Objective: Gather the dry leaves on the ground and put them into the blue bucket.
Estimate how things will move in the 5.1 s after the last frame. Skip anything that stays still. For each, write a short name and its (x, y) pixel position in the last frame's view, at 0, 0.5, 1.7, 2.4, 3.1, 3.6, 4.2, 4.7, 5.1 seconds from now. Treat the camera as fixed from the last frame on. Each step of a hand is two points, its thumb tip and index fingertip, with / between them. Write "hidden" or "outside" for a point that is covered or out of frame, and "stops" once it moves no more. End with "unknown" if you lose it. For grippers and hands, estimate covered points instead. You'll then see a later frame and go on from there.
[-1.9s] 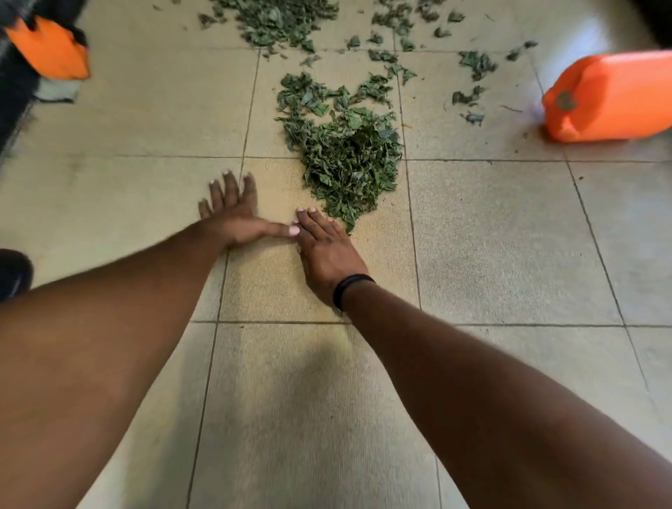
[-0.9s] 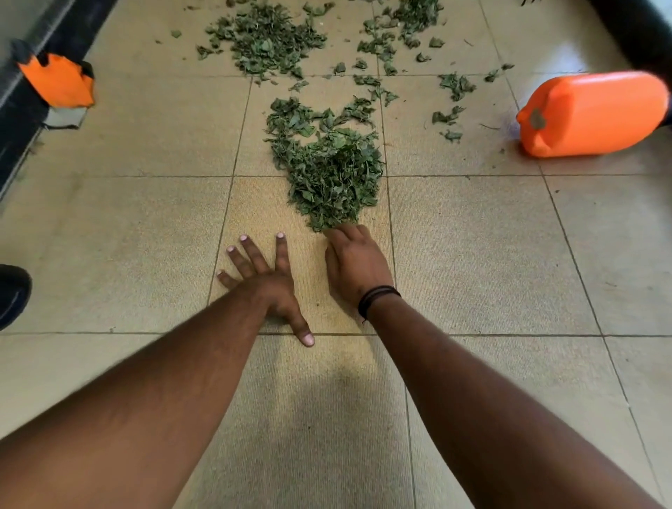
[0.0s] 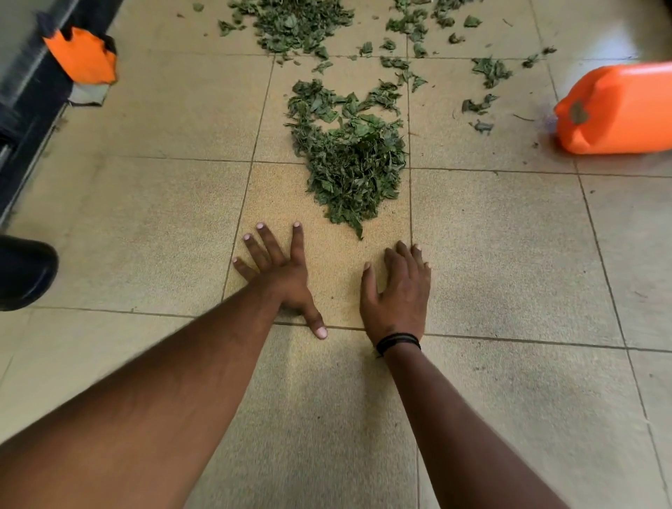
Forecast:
pile of dry green leaves: (350, 155) (350, 154) (346, 143) (355, 148) (366, 142) stops
handful of dry green leaves: hidden hidden hidden hidden (427, 212) (435, 228) (437, 229) (413, 236) outside
left hand: (331, 339)/(292, 224) (328, 339)/(290, 224) (327, 339)/(290, 225) (329, 340)/(292, 224) (332, 338)/(296, 227) (386, 199)/(333, 151) (343, 187)/(356, 180) (371, 199)/(385, 205) unknown
right hand: (372, 266)/(385, 254) (364, 206)/(362, 206) (403, 173)/(408, 141) (358, 198)/(400, 174) (418, 217)/(429, 214) (428, 230)/(441, 234) (426, 232)/(434, 232) (408, 241)/(407, 231) unknown

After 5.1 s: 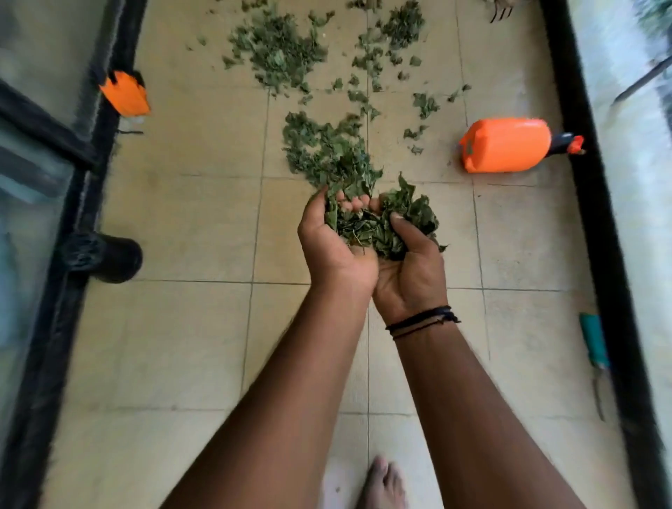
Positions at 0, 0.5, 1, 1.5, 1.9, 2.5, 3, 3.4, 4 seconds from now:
handful of dry green leaves: (382, 224) hidden hidden hidden hidden hidden hidden hidden outside

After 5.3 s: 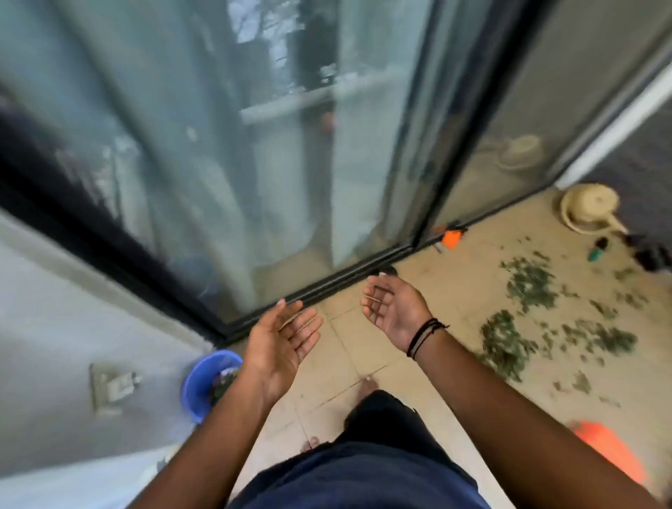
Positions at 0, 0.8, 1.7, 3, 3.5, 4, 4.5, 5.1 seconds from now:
pile of dry green leaves: (506, 345) (506, 345) (506, 345) (506, 345) (506, 345) (521, 345) (527, 348) (526, 348)
left hand: (294, 304)/(311, 308) (607, 362)/(593, 365) (474, 365)/(471, 341) (479, 354)/(483, 320) (470, 353)/(482, 321) stops
right hand: (383, 281)/(375, 286) (650, 400)/(641, 393) (448, 372)/(477, 403) (490, 364)/(504, 378) (482, 352)/(508, 365) (485, 346)/(500, 339) (498, 350)/(508, 346) (490, 352)/(497, 343)

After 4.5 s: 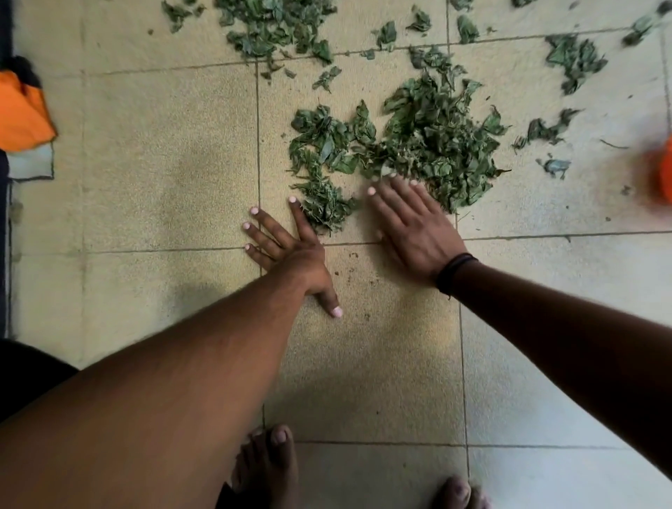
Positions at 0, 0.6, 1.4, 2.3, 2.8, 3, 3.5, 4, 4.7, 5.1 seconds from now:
pile of dry green leaves: (415, 142) (413, 149) (413, 149) (414, 148) (407, 136) (411, 134) (413, 133) (435, 133) stops
left hand: (346, 314)/(278, 208) (345, 314)/(281, 207) (346, 310)/(282, 207) (350, 313)/(283, 203) (345, 315)/(284, 204) (341, 316)/(276, 213) (341, 319)/(285, 209) (344, 317)/(285, 202) (345, 316)/(285, 202) (366, 286)/(303, 175)
right hand: (377, 227)/(379, 186) (370, 251)/(358, 211) (380, 286)/(362, 250) (338, 257)/(326, 228) (329, 215)/(315, 194) (289, 215)/(279, 199) (296, 191)/(301, 180) (324, 140)/(345, 110) (442, 236)/(498, 212) (439, 233)/(509, 213)

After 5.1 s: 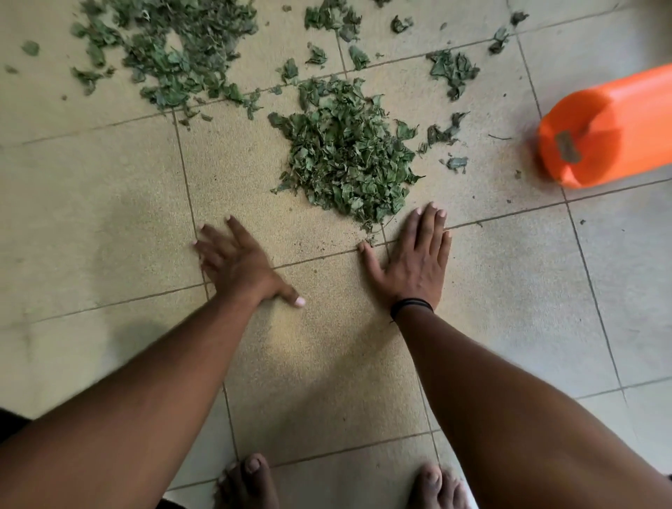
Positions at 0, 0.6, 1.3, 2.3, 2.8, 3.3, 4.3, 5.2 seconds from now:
pile of dry green leaves: (346, 150) (347, 150) (335, 148) (333, 148) (328, 147) (323, 155) (329, 155) (329, 155)
left hand: (308, 302)/(232, 209) (311, 285)/(244, 186) (312, 285)/(243, 185) (312, 284)/(237, 187) (311, 285)/(240, 187) stops
right hand: (366, 241)/(425, 211) (356, 211)/(405, 197) (389, 157)/(415, 138) (421, 156)/(457, 142) (398, 118)/(429, 99) (386, 120)/(413, 88) (454, 53)/(499, 35) (406, 61)/(423, 43)

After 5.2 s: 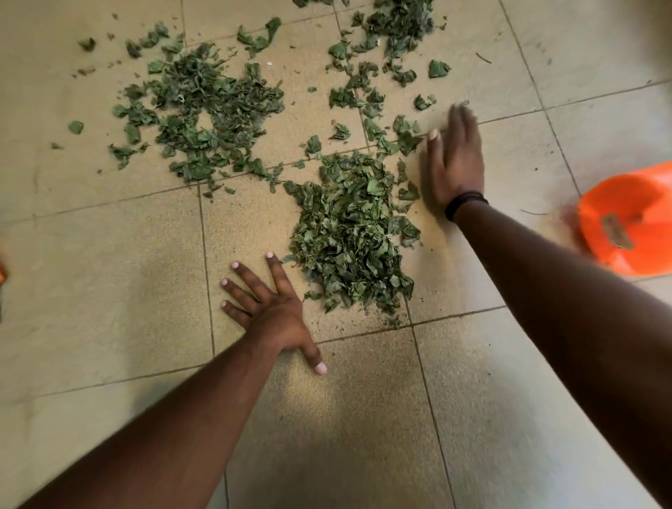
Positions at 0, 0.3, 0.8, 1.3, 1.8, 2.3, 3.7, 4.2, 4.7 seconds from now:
pile of dry green leaves: (352, 233) (344, 229) (347, 225) (345, 222) (339, 218) (336, 205) (336, 197) (336, 197) (333, 189)
right hand: (430, 140)/(447, 120) (392, 215)/(405, 185) (404, 248)/(423, 224) (358, 276)/(410, 261) (303, 322)/(379, 256) (289, 288)/(322, 223) (394, 243)/(448, 231) (359, 294)/(387, 275) (333, 223)/(322, 244)

